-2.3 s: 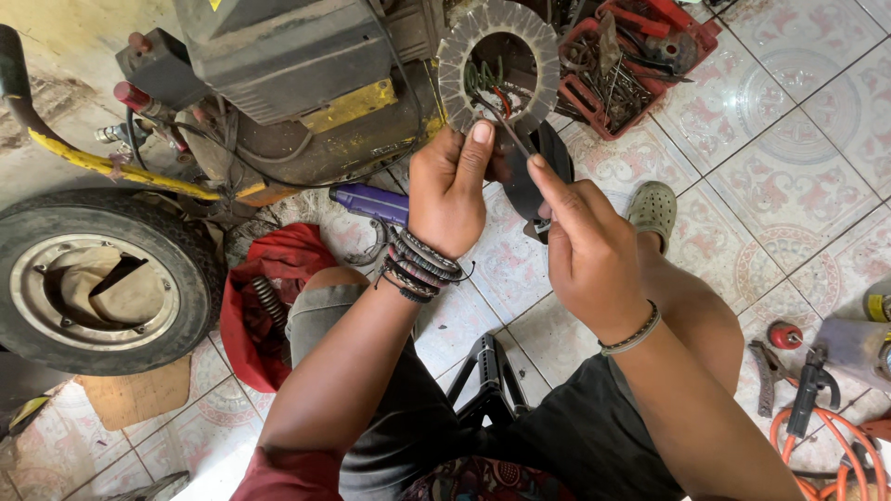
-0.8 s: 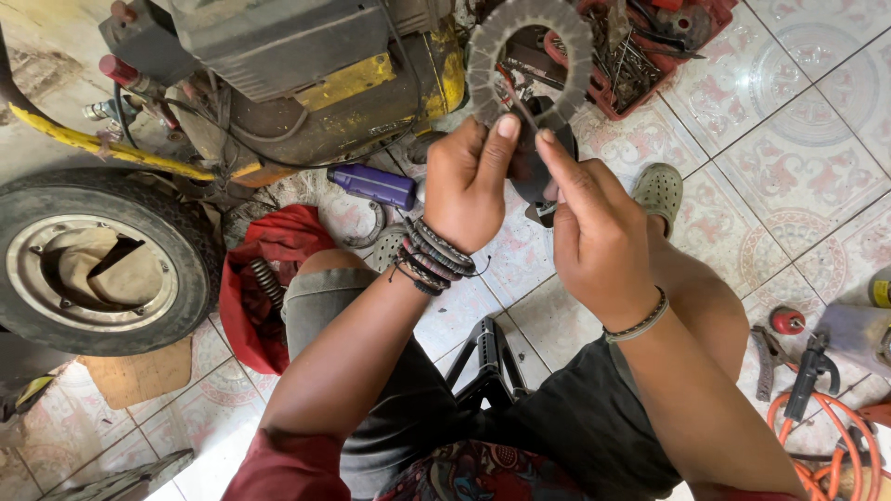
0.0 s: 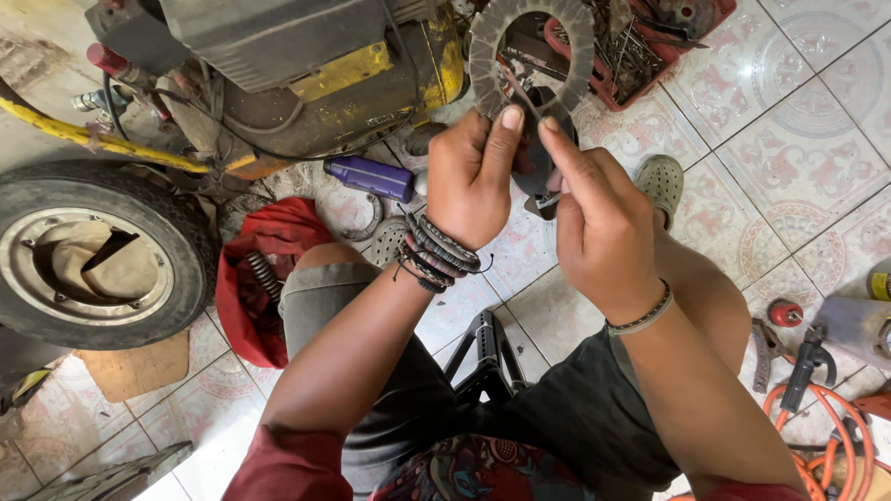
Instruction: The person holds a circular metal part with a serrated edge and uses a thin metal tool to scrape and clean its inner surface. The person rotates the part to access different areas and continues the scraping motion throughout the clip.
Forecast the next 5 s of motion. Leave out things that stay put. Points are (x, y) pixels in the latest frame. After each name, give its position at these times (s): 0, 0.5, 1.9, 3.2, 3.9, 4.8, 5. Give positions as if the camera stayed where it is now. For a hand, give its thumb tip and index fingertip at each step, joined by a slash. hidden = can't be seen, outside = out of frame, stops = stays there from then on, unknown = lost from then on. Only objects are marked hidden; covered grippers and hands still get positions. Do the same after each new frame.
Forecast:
serrated metal ring: (530, 56) (508, 50) (494, 37) (489, 49) (513, 57) (464, 45) (493, 49)
thin metal file: (532, 107) (523, 107) (532, 110) (520, 121) (528, 117) (523, 130) (554, 120)
left hand: (504, 113)/(519, 159) (494, 100)/(507, 145) (475, 89)/(499, 119) (475, 92)/(496, 140) (497, 101)/(510, 146) (452, 79)/(466, 128) (475, 92)/(496, 127)
right hand: (579, 172)/(544, 124) (581, 185)/(549, 131) (586, 178)/(559, 134) (573, 188)/(541, 142) (581, 190)/(548, 137) (584, 199)/(549, 152) (595, 188)/(578, 144)

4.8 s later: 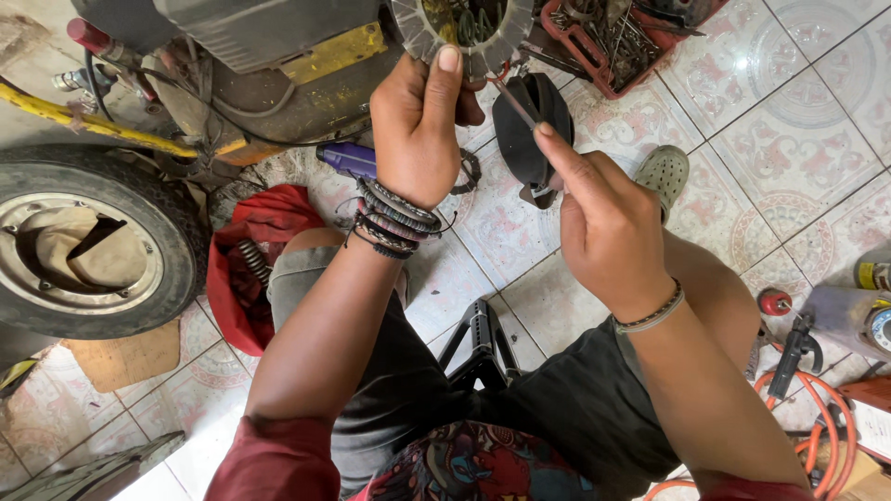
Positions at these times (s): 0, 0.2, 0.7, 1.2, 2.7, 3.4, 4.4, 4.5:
serrated metal ring: (462, 17) (491, 21) (532, 24) (494, 15) (502, 19) (554, 22) (526, 19) (524, 16)
thin metal file: (521, 109) (553, 97) (552, 79) (519, 92) (528, 96) (564, 87) (536, 92) (537, 98)
left hand: (449, 52)/(463, 105) (473, 64)/(494, 105) (501, 93)/(507, 116) (471, 68)/(509, 101) (485, 59)/(499, 110) (521, 88)/(521, 111) (503, 74)/(523, 106) (500, 74)/(522, 107)
right hand: (582, 180)/(547, 131) (594, 168)/(578, 121) (596, 156)/(577, 104) (576, 170)/(542, 113) (583, 167)/(553, 117) (606, 154)/(585, 111) (590, 166)/(557, 115) (590, 168)/(560, 119)

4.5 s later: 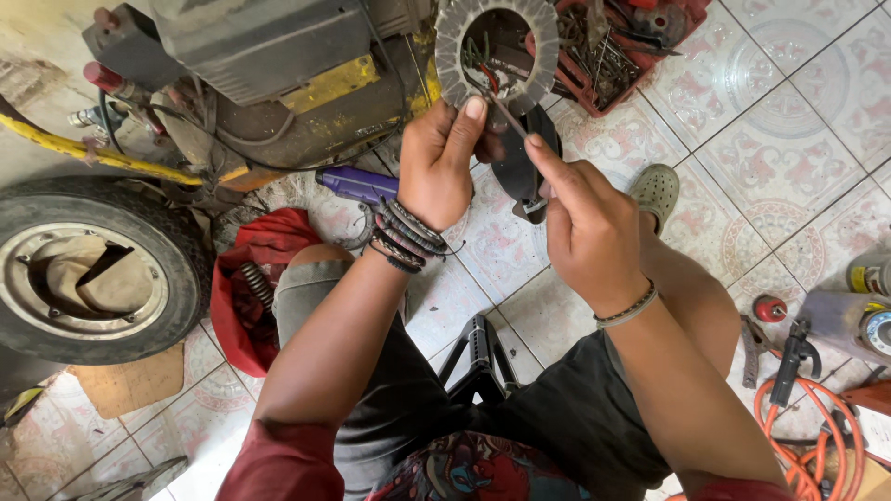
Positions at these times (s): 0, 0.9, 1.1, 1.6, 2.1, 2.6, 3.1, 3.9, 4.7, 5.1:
serrated metal ring: (497, 52) (491, 49) (481, 42) (535, 64) (508, 46) (502, 47) (529, 63) (524, 53) outside outside
thin metal file: (514, 122) (512, 119) (509, 118) (544, 114) (533, 118) (517, 115) (525, 109) (529, 98) (501, 61) (461, 57)
left hand: (478, 102)/(501, 130) (475, 95)/(494, 135) (464, 89)/(487, 129) (504, 117)/(489, 136) (488, 104)/(502, 139) (481, 94)/(500, 135) (506, 112)/(517, 151) (504, 93)/(515, 135) (436, 46)/(460, 80) (400, 44)/(430, 69)
right hand: (567, 184)/(535, 141) (568, 185)/(529, 142) (565, 184)/(524, 140) (585, 174)/(560, 127) (572, 177)/(547, 132) (560, 175)/(534, 129) (565, 174)/(538, 125) (569, 162)/(539, 110) (559, 120)/(519, 73) (515, 109)/(478, 69)

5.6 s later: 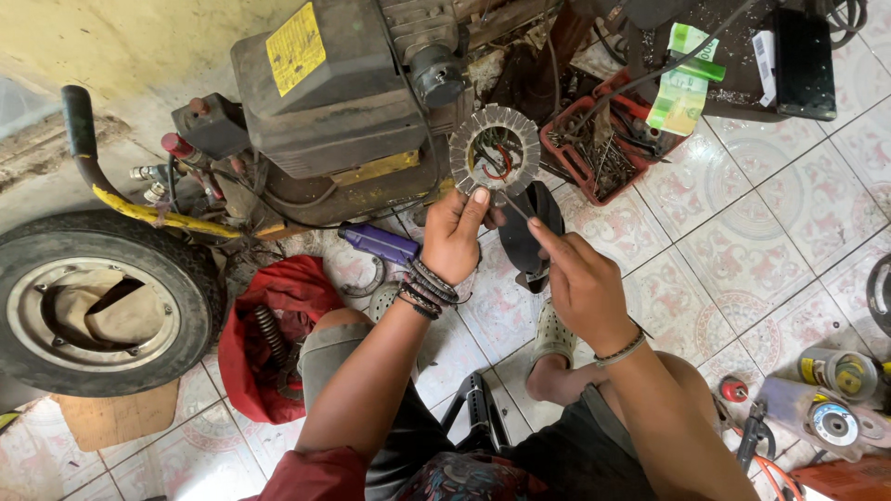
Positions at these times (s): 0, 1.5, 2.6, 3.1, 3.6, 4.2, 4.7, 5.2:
serrated metal ring: (494, 153) (504, 154) (515, 171) (519, 163) (488, 133) (533, 165) (505, 158) (496, 165)
thin metal file: (518, 209) (533, 216) (528, 215) (535, 209) (551, 204) (550, 194) (548, 189) (537, 190)
left hand: (482, 190)/(501, 215) (490, 188)/(504, 216) (500, 202)/(512, 233) (507, 195)/(521, 227) (478, 171)/(496, 195) (516, 197)/(527, 204) (515, 196)/(533, 212) (516, 201)/(530, 221)
right hand: (561, 253)/(532, 220) (573, 258)/(543, 227) (567, 260)/(534, 224) (572, 254)/(540, 217) (590, 252)/(563, 218) (587, 239)/(561, 205) (573, 244)/(560, 204) (565, 249)/(548, 206)

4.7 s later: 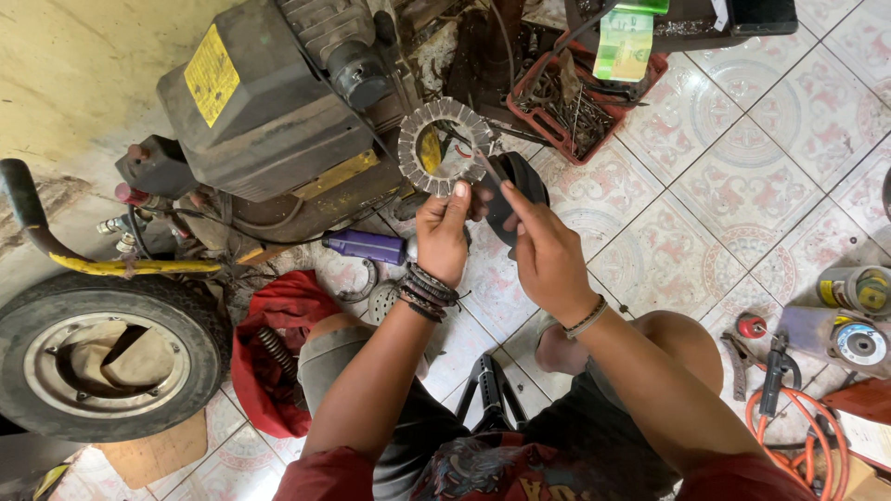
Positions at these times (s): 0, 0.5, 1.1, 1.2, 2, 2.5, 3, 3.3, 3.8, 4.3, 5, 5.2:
serrated metal ring: (444, 146) (438, 154) (423, 156) (420, 160) (384, 139) (455, 143) (464, 147) (462, 147) (468, 136) (588, 67) outside outside
thin metal file: (491, 171) (481, 174) (474, 182) (474, 185) (469, 191) (501, 196) (509, 202) (506, 201) (522, 197) (629, 132) (743, 119) (773, 116)
left hand: (463, 184)/(485, 196) (466, 188)/(486, 205) (454, 190)/(473, 212) (452, 192)/(471, 216) (408, 175)/(426, 176) (447, 191)/(459, 183) (452, 194)/(463, 187) (455, 193)/(464, 187) (457, 187)/(467, 177) (588, 115)/(605, 105) outside outside
right hand: (528, 223)/(505, 185) (522, 229)/(494, 190) (513, 232)/(486, 193) (511, 231)/(481, 192) (512, 239)/(480, 201) (525, 209)/(508, 199) (527, 203)/(519, 220) (523, 202)/(517, 219) (539, 200)/(536, 223) (640, 143)/(621, 142) outside outside

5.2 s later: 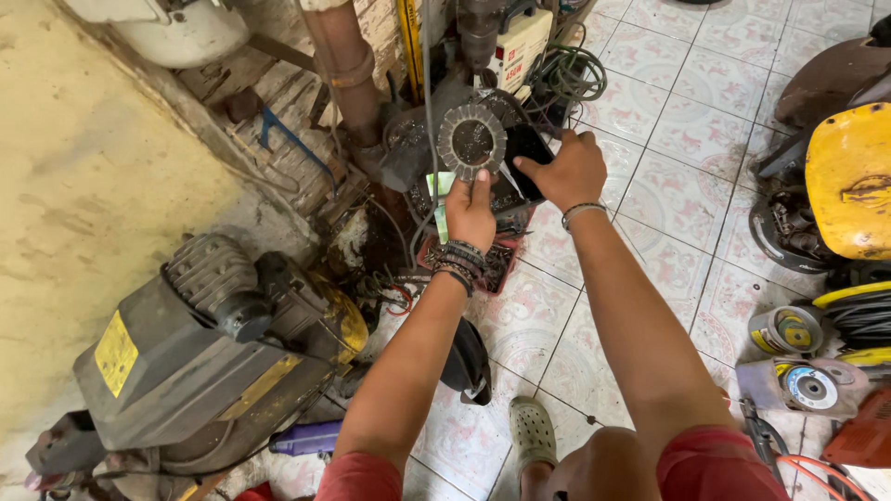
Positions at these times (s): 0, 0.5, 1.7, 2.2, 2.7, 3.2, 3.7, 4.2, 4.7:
thin metal file: (579, 257) (631, 233) hidden hidden (626, 220) (614, 223) (560, 139) (559, 157) (558, 152)
left hand: (480, 178)/(483, 166) (471, 181)/(475, 173) (473, 183)/(479, 174) (474, 180)/(485, 177) (473, 181)/(485, 180) (472, 180)/(484, 176) (472, 183)/(484, 178) (479, 187)/(493, 186) (475, 183)/(491, 186)
right hand: (518, 162)/(558, 139) (500, 172)/(548, 147) (518, 144)/(556, 138) (553, 154)/(549, 141) (501, 168)/(549, 143) (502, 172)/(547, 149) (541, 151)/(548, 140) (551, 170)/(541, 165) (555, 163)/(546, 148)

